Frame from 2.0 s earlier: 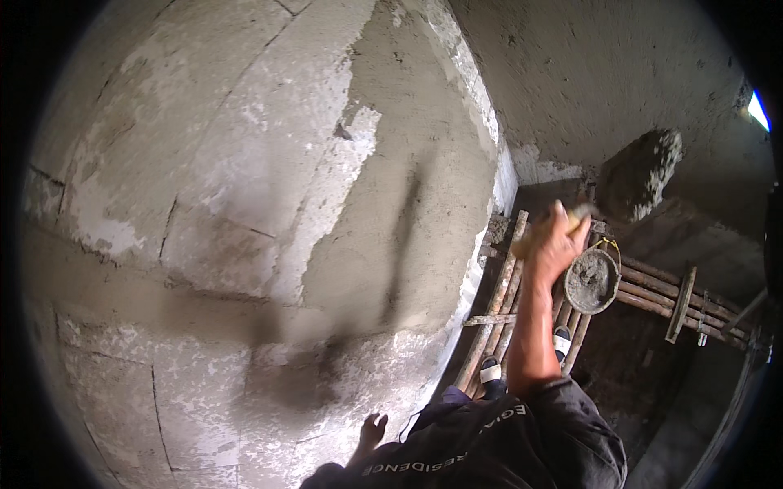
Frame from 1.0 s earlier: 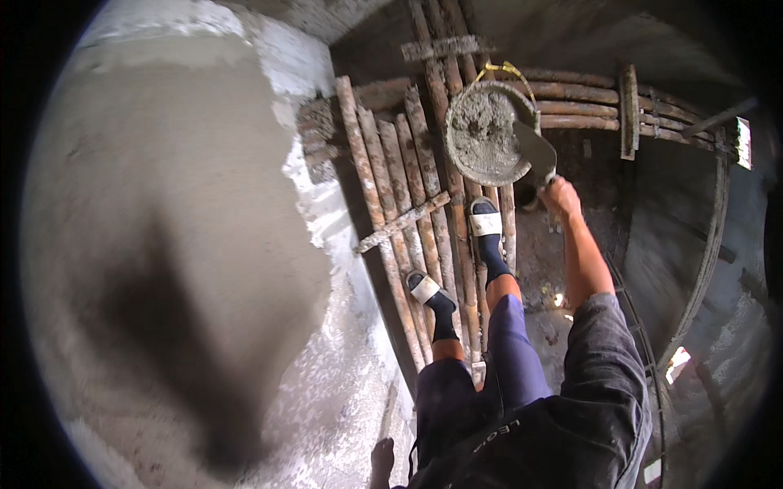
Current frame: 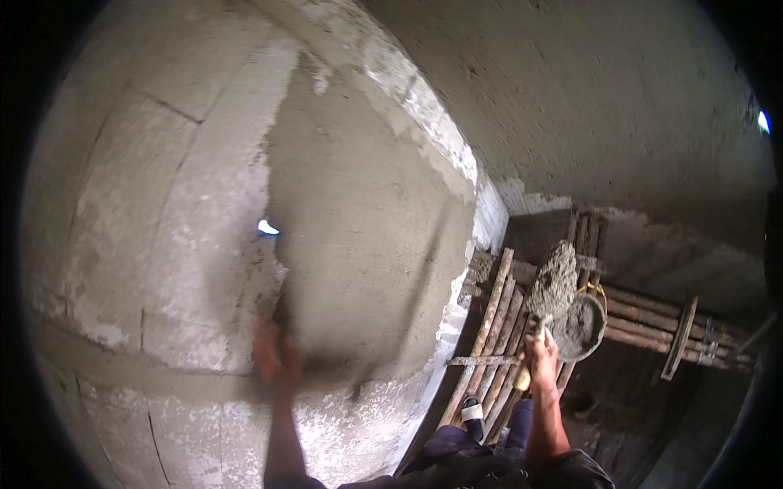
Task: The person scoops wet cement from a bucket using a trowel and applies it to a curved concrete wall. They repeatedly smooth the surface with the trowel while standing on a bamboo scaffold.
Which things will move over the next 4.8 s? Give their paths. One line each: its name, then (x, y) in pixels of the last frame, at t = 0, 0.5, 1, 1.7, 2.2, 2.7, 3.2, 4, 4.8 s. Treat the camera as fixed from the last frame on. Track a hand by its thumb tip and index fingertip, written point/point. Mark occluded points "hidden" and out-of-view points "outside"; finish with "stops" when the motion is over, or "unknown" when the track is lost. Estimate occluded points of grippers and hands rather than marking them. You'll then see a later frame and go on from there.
steel trowel with wooden handle: (547, 306) (503, 71) (386, 144) (295, 80) (403, 86) (278, 260) (579, 317) (565, 473) (597, 346)
left hand: (292, 347)/(274, 329) (146, 236)/(112, 225) unknown
right hand: (536, 332)/(533, 324) (425, 99)/(436, 97) (354, 182)/(360, 180) (270, 86)/(272, 90) (338, 111)/(352, 100) (293, 288)/(300, 269) (570, 350)/(575, 350) (543, 484)/(544, 487) (587, 360)/(592, 359)

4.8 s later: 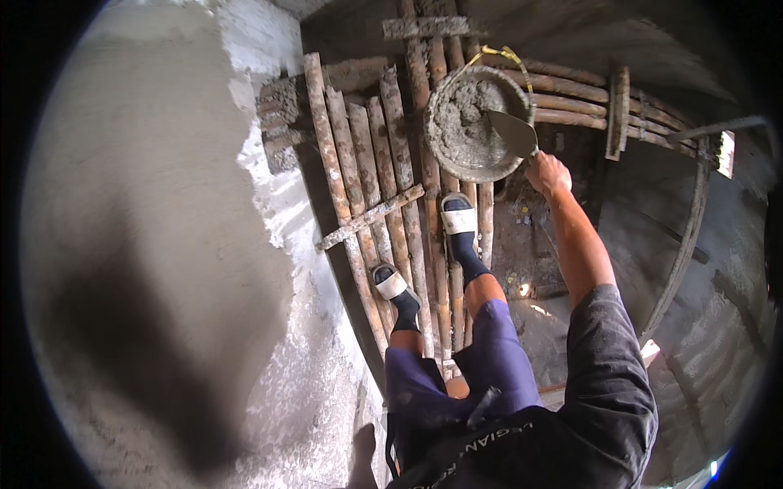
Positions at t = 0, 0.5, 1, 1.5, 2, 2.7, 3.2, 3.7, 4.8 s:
steel trowel with wooden handle: (521, 142) (475, 154) (492, 171) hidden (161, 482) (622, 227) (527, 153) (527, 153) hidden
left hand: (369, 427)/(370, 433) (366, 428)/(367, 434) (356, 419)/(357, 414) (359, 453)/(355, 445) (373, 431)/(370, 423) (332, 378)/(326, 365) (220, 243)/(224, 230) outside outside
right hand: (523, 170)/(527, 166) (484, 182)/(485, 180) (535, 262)/(512, 245) unknown

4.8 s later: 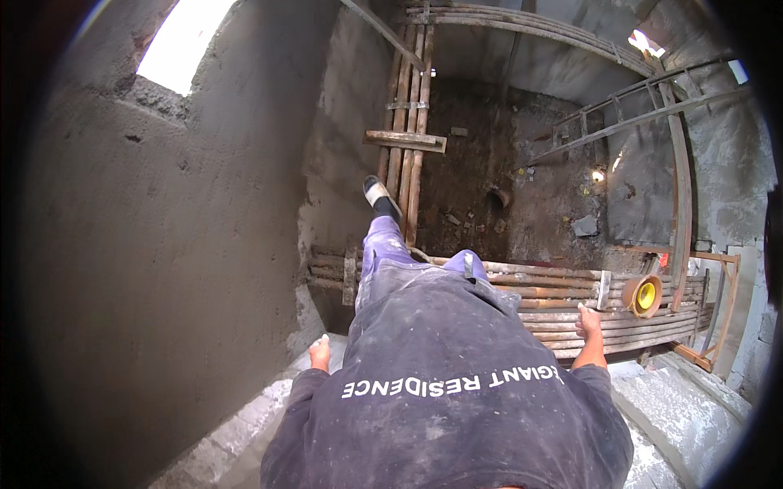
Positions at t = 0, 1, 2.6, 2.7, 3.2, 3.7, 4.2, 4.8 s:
left hand: (324, 334)/(322, 340) (274, 6)/(264, 1) (349, 5)/(344, 9) (346, 2)/(341, 7) outside outside unknown
right hand: (579, 306)/(579, 310) (510, 233)/(511, 246) (492, 60)/(496, 74) (493, 51)/(497, 63) (468, 49)/(465, 59) (514, 6)/(514, 15) outside/(532, 7) (597, 14)/(594, 21)

